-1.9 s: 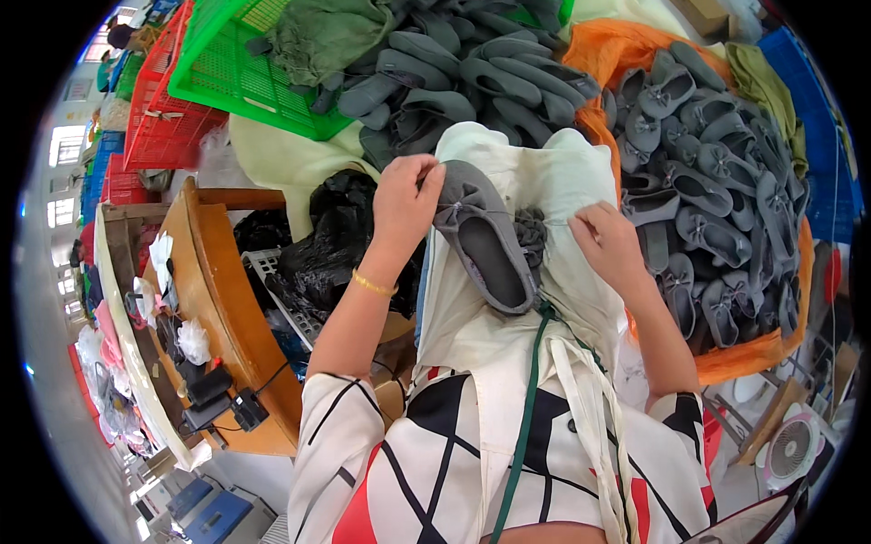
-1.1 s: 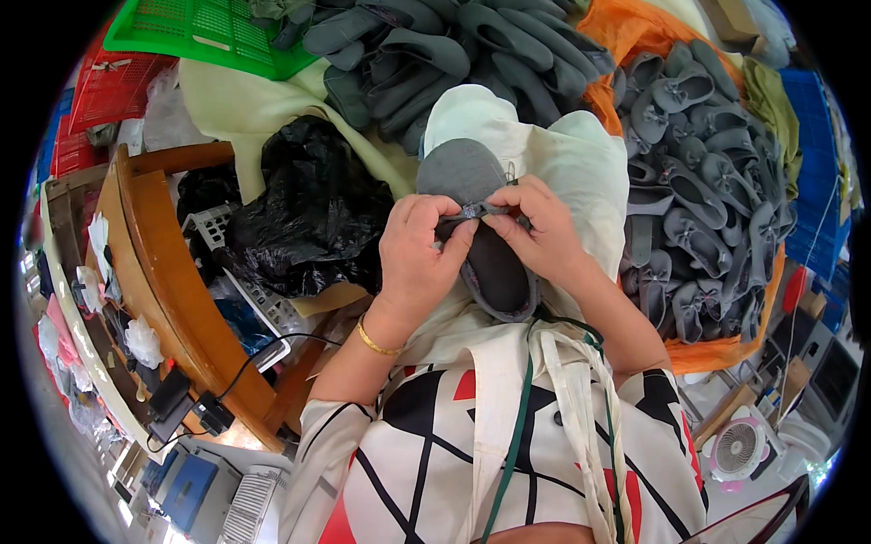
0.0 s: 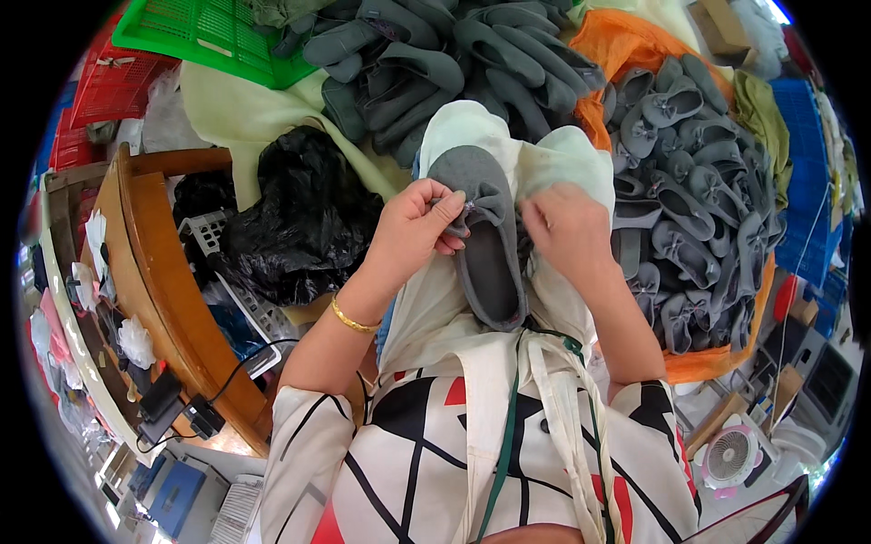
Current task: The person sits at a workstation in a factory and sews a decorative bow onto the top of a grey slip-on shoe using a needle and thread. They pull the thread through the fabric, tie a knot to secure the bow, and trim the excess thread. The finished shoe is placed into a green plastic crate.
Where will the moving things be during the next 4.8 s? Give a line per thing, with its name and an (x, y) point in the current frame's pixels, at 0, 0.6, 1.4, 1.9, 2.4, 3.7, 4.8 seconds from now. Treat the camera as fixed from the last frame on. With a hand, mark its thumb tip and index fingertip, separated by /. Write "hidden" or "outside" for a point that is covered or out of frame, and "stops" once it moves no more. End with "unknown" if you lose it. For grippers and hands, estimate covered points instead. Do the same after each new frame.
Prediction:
grey slip-on shoe with bow: (483, 238) (485, 243) (500, 245) (488, 245) (484, 246) (481, 244) (481, 253)
sewing needle with thread: hidden hidden hidden (499, 217) (476, 212) hidden hidden
left hand: (461, 196)/(457, 206) (457, 192)/(452, 205) (509, 212)/(467, 197) (484, 193)/(452, 199) (461, 196)/(456, 199) (454, 191)/(455, 194) (449, 194)/(453, 196)
right hand: (526, 205)/(540, 205) (586, 203)/(581, 239) (614, 271)/(613, 263) (511, 222)/(508, 220) (490, 229)/(492, 225) (488, 219)/(489, 214) (468, 193)/(475, 191)

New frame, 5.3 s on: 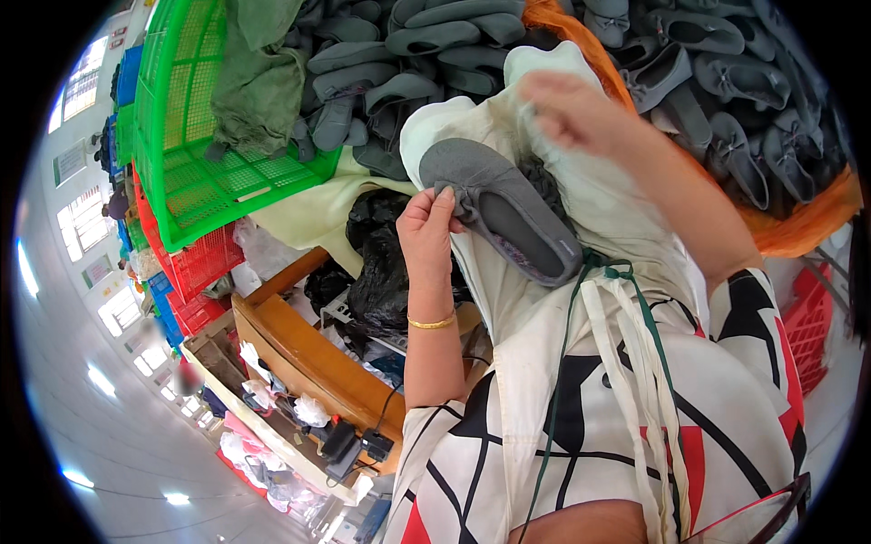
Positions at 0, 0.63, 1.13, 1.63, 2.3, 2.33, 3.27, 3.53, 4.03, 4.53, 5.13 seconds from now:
grey slip-on shoe with bow: (501, 211) (503, 208) (503, 211) (503, 238) (547, 295) (547, 296) (542, 289) (537, 283) (541, 277) (546, 273) (547, 267)
sewing needle with thread: hidden hidden hidden hidden hidden hidden (555, 238) (560, 228) (570, 210) hidden hidden
left hand: (447, 191)/(452, 191) (472, 203)/(451, 181) (472, 200)/(439, 180) (456, 196)/(442, 172) (540, 239)/(555, 215) (541, 241)/(555, 215) (548, 244)/(537, 241) (540, 231)/(537, 232) (534, 228)/(535, 230) (543, 229)/(527, 237) (549, 217)/(535, 197)
right hand: (529, 84)/(530, 102) (506, 150)/(495, 140) (444, 115)/(450, 112) (435, 133)/(461, 154) (603, 236)/(601, 262) (605, 235)/(601, 257) (578, 238)/(573, 233) (570, 227)/(566, 224) (589, 197)/(587, 197) (696, 162)/(693, 164) (833, 348)/(826, 325)

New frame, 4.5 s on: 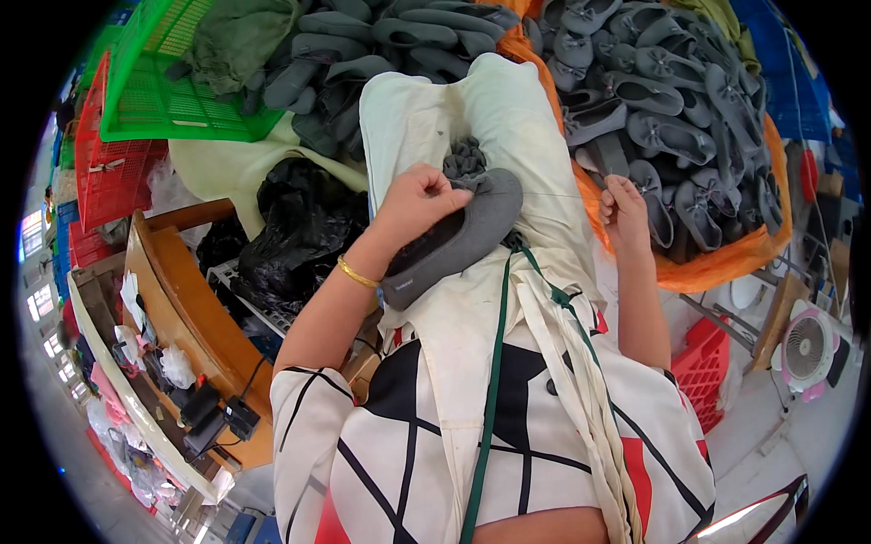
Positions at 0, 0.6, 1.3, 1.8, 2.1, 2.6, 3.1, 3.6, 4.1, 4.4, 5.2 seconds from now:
grey slip-on shoe with bow: (456, 238) (456, 238) (456, 243) (453, 243) (457, 238) (465, 234) (478, 220) (488, 202) (477, 212) (466, 221) (459, 223)
small metal thread snips: hidden (511, 242) (511, 242) (511, 242) (511, 242) (511, 242) hidden hidden hidden hidden (527, 218)
left hand: (463, 195)/(446, 200) (470, 189)/(461, 169) (469, 197)/(462, 205) (465, 190)/(464, 194) (467, 191)/(466, 194) (469, 202)/(464, 200) (471, 190)/(468, 188) (493, 173)/(486, 171) (482, 171)/(480, 170) (478, 169)/(474, 169) (473, 166)/(471, 173)
right hand: (612, 179)/(608, 181) (754, 272)/(741, 261) (507, 207)/(505, 205) (485, 194)/(485, 191) (518, 161)/(516, 163) (610, 162)/(607, 163) (622, 143)/(616, 145) (705, 75)/(694, 77) (527, 175)/(531, 170) (512, 183)/(520, 172) (526, 223)/(526, 208)

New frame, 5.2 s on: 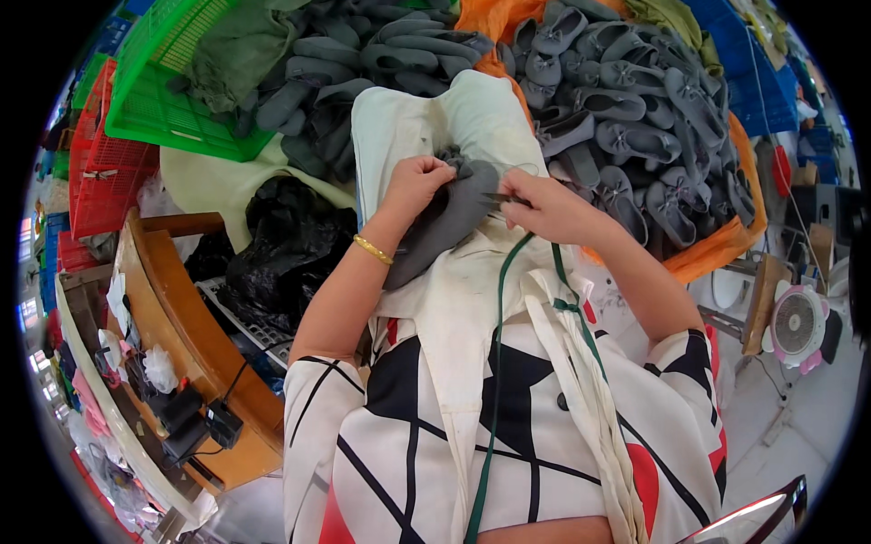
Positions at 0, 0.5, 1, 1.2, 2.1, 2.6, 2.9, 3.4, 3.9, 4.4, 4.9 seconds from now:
grey slip-on shoe with bow: (444, 222) (444, 228) (444, 227) (442, 223) (450, 223) (453, 214) (449, 200) (420, 212) (412, 225) (414, 218) (460, 150)
small metal thread snips: (506, 199) (469, 184) (470, 183) (470, 193) (469, 240) stops
left hand: (456, 168)/(454, 175) (456, 175)/(454, 183) (458, 174)/(458, 180) (452, 169)/(452, 174) (442, 216)/(435, 220) (462, 199)/(462, 207) (455, 219)/(458, 203) (428, 217)/(431, 216) (454, 231)/(433, 234) (460, 228)/(434, 230) (492, 179)/(485, 158)
right hand: (506, 210)/(505, 199) (474, 191)/(489, 184) (470, 192)/(485, 187) (468, 228)/(475, 210) (612, 147)/(603, 148) (613, 167)/(610, 159) (508, 173)/(507, 182) (487, 193)/(491, 195) (462, 207)/(464, 189) (458, 207)/(464, 197) (514, 175)/(500, 179)

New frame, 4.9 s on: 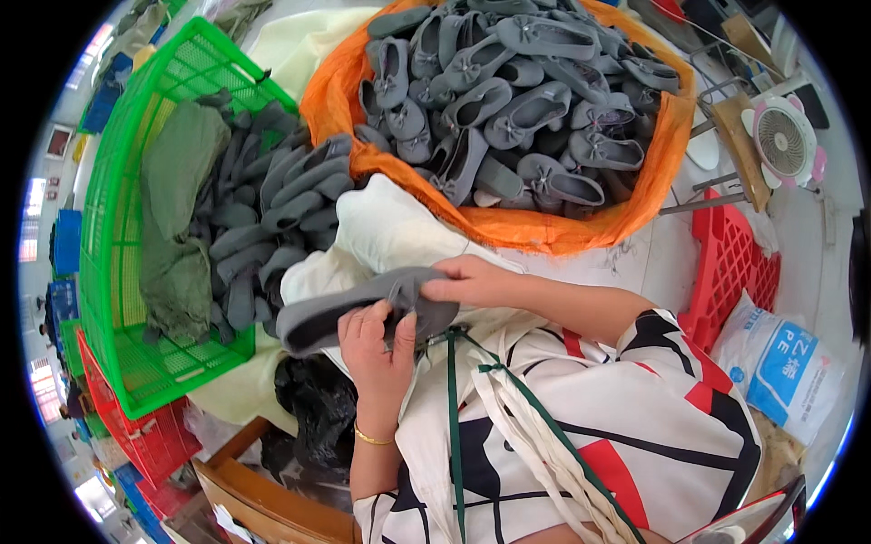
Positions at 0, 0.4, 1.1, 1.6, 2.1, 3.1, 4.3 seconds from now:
grey slip-on shoe with bow: (370, 309) (488, 101) hidden hidden hidden hidden hidden
grey fabric bow: hidden hidden hidden hidden hidden (394, 351) (406, 364)
sewing needle with thread: hidden hidden hidden hidden (425, 284) (396, 345) (409, 355)
left hand: (408, 320)/(389, 309) (497, 506)/(464, 469) (338, 302)/(319, 281) (319, 327)/(314, 342) (389, 329)/(377, 340) (399, 350)/(393, 337) (402, 371)/(392, 361)
right hand: (427, 288)/(424, 288) (546, 131)/(525, 136) (508, 160)/(503, 171) (438, 257)/(440, 253) (430, 292)/(433, 287) (405, 343)/(401, 338) (425, 347)/(415, 348)

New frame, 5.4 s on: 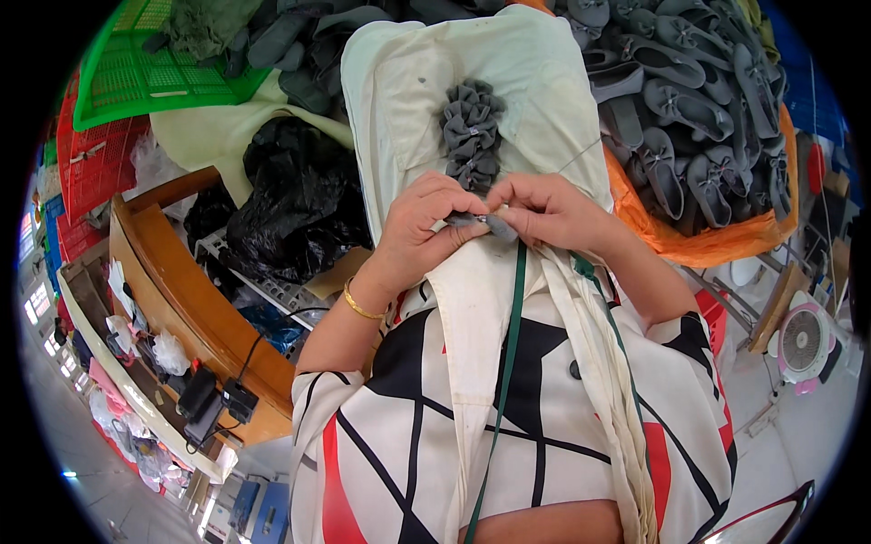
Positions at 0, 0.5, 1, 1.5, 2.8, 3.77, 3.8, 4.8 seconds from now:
grey slip-on shoe: hidden hidden hidden hidden (351, 25) (410, 98) (417, 111) (428, 125)
grey fabric bow: (480, 222) (476, 209) (463, 201) (438, 159) (549, 67) (457, 92) (457, 97) (452, 156)
sewing needle with thread: (490, 214) (486, 204) hidden hidden (563, 74) hidden hidden (460, 118)
left hand: (481, 233)/(480, 214) (481, 219)/(477, 202) (479, 210)/(475, 192) (453, 157)/(448, 147) (362, 22)/(359, 29) (408, 100)/(421, 98) (418, 113)/(430, 111) (438, 112)/(432, 99)
right hand: (503, 220)/(492, 213) (491, 206)/(482, 188) (475, 221)/(480, 215) (736, 95)/(734, 98) (569, 77)/(567, 68) (473, 99)/(478, 79) (476, 102)/(481, 85) (477, 126)/(474, 122)

